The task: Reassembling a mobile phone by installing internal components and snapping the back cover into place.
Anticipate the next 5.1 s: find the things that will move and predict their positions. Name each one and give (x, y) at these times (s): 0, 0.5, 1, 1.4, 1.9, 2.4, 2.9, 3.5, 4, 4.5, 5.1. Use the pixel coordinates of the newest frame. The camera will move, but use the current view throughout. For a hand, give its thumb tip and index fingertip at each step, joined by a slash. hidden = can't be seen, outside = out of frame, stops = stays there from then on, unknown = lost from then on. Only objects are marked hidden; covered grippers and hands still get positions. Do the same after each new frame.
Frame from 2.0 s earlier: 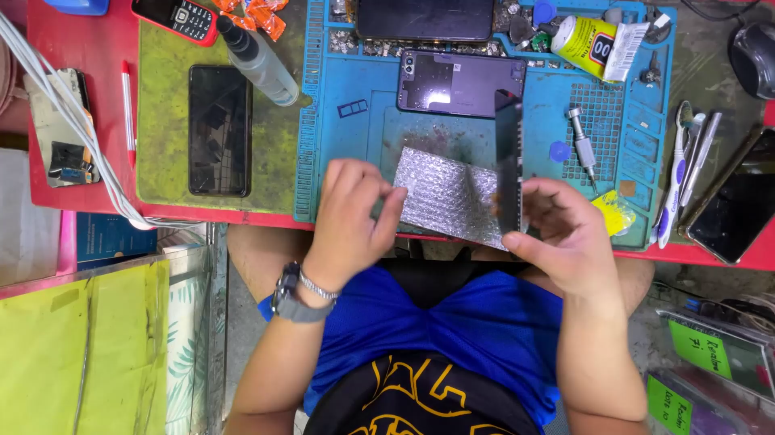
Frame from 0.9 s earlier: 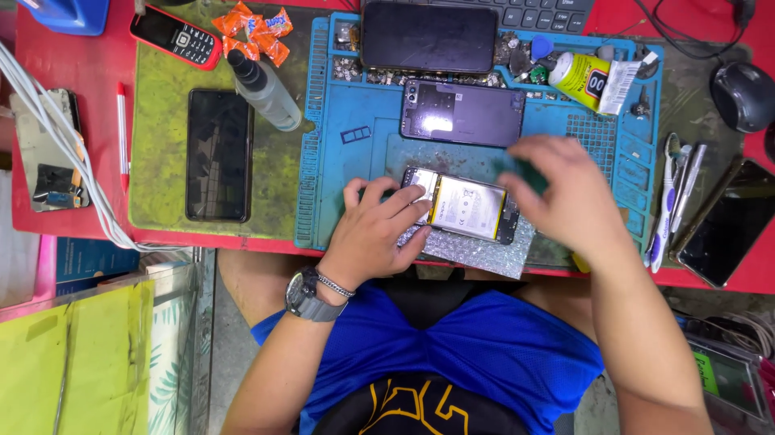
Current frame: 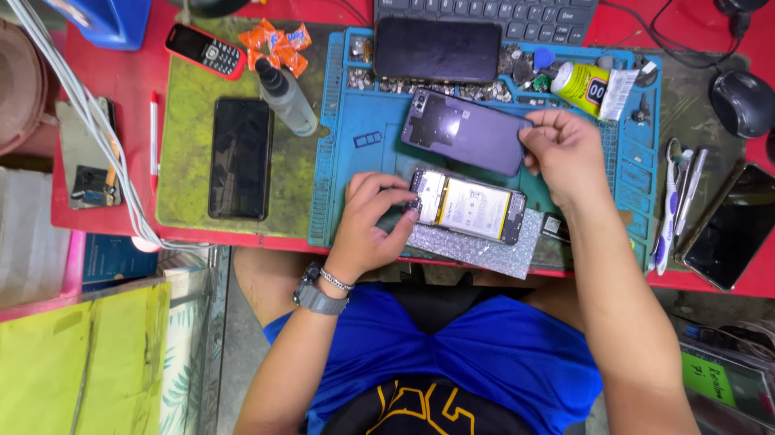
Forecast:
dark phone back cover: (467, 132) (462, 247) (459, 271) (457, 281) (454, 295) (456, 301) (456, 299) (458, 300) (457, 297) (455, 297) (450, 294)
left hand: (413, 209)/(416, 199) (428, 220)/(425, 219) (434, 240)/(425, 238) (432, 248)/(435, 243) (432, 256)/(431, 252) (431, 266)/(432, 264) (434, 263)/(435, 261) (435, 262)/(438, 261) (438, 263)/(429, 256) (430, 262)/(425, 253) (433, 260)/(419, 255)
right hand: (526, 133)/(527, 122) (517, 233)/(516, 218) (508, 255)/(506, 240) (513, 264)/(513, 247) (518, 275)/(517, 254) (518, 284)/(518, 260) (521, 282)/(520, 257) (523, 283)/(518, 258) (517, 282)/(516, 258) (516, 281)/(514, 258) (510, 280)/(506, 256)

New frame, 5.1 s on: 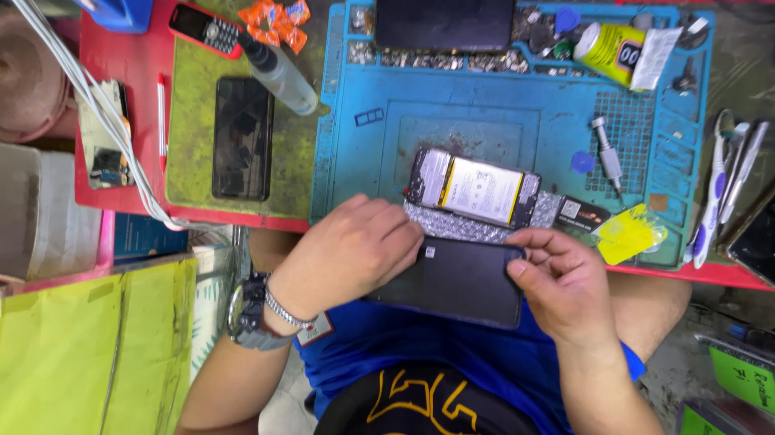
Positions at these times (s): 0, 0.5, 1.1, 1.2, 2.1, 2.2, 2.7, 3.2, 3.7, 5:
dark phone back cover: (443, 279) (482, 226) (483, 211) (483, 205) (482, 194) (482, 193) (482, 193) (464, 216) (452, 224) (447, 240)
left hand: (422, 243)/(409, 236) (426, 258)/(431, 237) (420, 233)/(436, 230) (424, 228)/(438, 228) (438, 220)/(439, 214) (438, 220)/(438, 212) (442, 227)/(438, 212) (431, 186)/(430, 184) (430, 188)/(419, 180) (434, 205)/(419, 199)
right hand: (514, 265)/(512, 239) (554, 231)/(560, 212) (556, 220)/(566, 201) (555, 215)/(564, 196) (554, 207)/(561, 187) (554, 207)/(562, 188) (554, 206)/(563, 186) (525, 215)/(530, 197) (514, 222)/(519, 204) (509, 228)/(509, 207)

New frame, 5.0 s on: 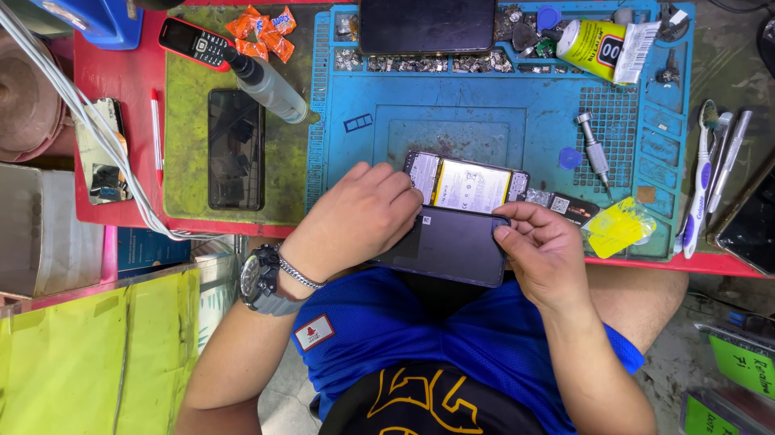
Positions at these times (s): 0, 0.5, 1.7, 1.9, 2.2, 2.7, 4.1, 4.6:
dark phone back cover: (436, 243) (439, 238) (433, 235) (431, 236) (430, 242) (429, 243) (501, 186) (457, 212)
left hand: (420, 210)/(406, 205) (418, 199)/(418, 192) (402, 196)/(405, 201) (410, 199)/(397, 203) (413, 208)/(394, 208) (407, 216)/(392, 213) outside (8, 5)/(16, 1)
right hand: (498, 228)/(497, 208) (507, 224)/(506, 205) (506, 213)/(503, 196) (501, 217)/(500, 200) (499, 223)/(499, 205) (494, 222)/(494, 202) (572, 181)/(563, 164) (510, 202)/(516, 184)

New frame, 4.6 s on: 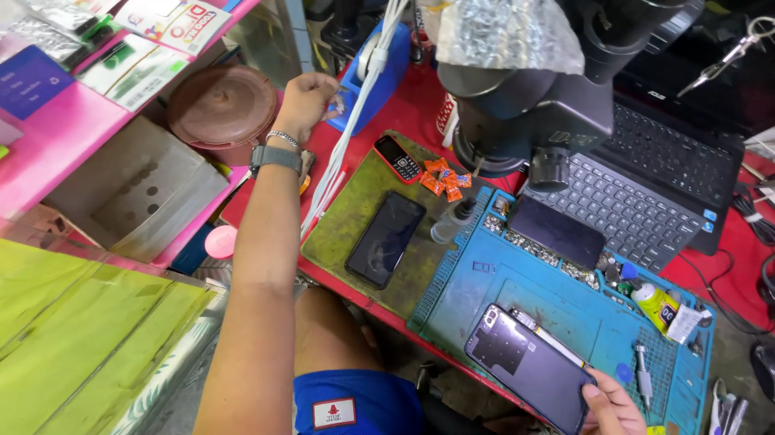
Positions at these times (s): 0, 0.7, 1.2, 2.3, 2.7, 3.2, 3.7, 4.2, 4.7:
dark phone back cover: (532, 369) (527, 370) (497, 399) (558, 426) (544, 413) (545, 396) (531, 394) (534, 395) (538, 398)
left hand: (331, 89)/(338, 91) (320, 169)/(338, 158) (498, 359)/(498, 325) (537, 378)/(540, 337) (524, 369)/(520, 357) (531, 360)/(528, 349) (514, 357)/(529, 357) (526, 364)/(540, 357) (540, 370)/(544, 360)
right hand: (586, 383)/(588, 370) (580, 385)/(583, 372) (545, 407)/(548, 391) (523, 359)/(516, 358) (629, 385)/(625, 376) (629, 406)/(626, 405) (565, 396)/(557, 396) (554, 385)/(544, 381) (554, 384)/(549, 384)

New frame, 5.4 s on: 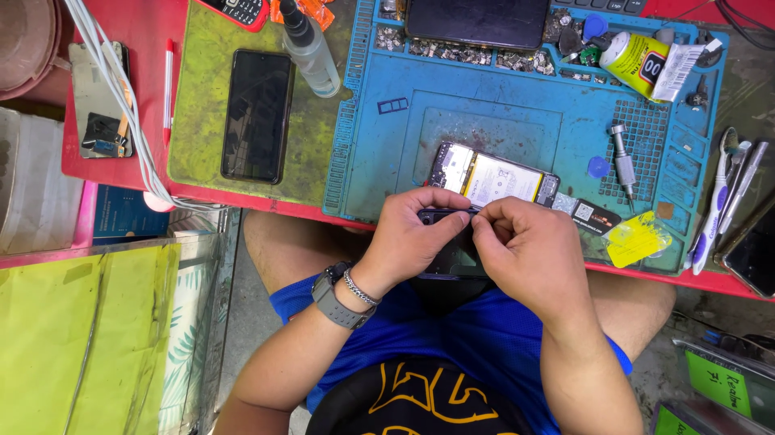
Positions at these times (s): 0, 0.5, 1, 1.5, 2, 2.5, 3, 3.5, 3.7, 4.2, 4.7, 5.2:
dark phone back cover: (464, 244) (461, 244) (461, 244) (472, 243) (478, 238) (461, 246) (470, 249) (481, 240) (473, 242) (474, 234) (470, 224) (463, 222)
left hand: (466, 215)/(468, 200) (462, 211)/(464, 198) (460, 211)/(463, 201) (454, 210)/(455, 201) (440, 205)/(443, 197) (439, 217)/(419, 223) (447, 222)/(429, 216) (438, 223)/(445, 207) (446, 216)/(438, 201) (425, 204)/(453, 183) (455, 194)/(445, 192) (432, 193)/(436, 194)
right hand: (482, 222)/(477, 230) (479, 218)/(478, 227) (475, 219)/(478, 225) (494, 218)/(509, 221) (529, 228)/(521, 214) (510, 235)/(503, 220) (516, 227)/(517, 210) (529, 218)/(530, 202) (523, 217)/(523, 209) (526, 221)/(519, 204) (521, 217)/(516, 202) (513, 215)/(506, 201)

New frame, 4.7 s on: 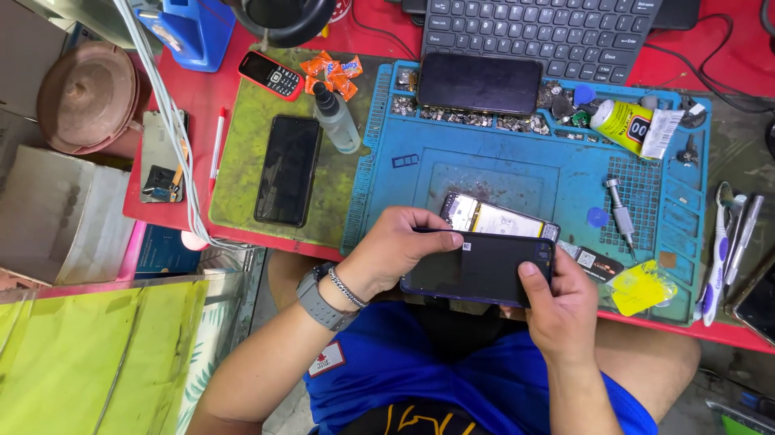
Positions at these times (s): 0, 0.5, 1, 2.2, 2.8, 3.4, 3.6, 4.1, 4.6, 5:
dark phone back cover: (477, 267) (471, 265) (494, 259) (492, 255) (455, 255) (493, 344) (491, 333) (511, 342) (504, 330) (470, 232)
left hand: (462, 239)/(453, 237) (442, 237)/(445, 239) (69, 39)/(102, 61) (157, 45)/(165, 39) (390, 253)/(389, 209) (458, 308)/(471, 260) (463, 302)/(477, 260) (475, 310)/(489, 256) (470, 303)/(482, 268) (428, 244)/(425, 225)
right hand: (524, 262)/(521, 248) (518, 259)/(512, 247) (541, 254)/(535, 243) (535, 248)/(535, 232) (505, 270)/(506, 254) (483, 272)/(475, 264) (488, 269)/(482, 268) (508, 279)/(488, 259) (502, 274)/(495, 268) (535, 283)/(540, 248)

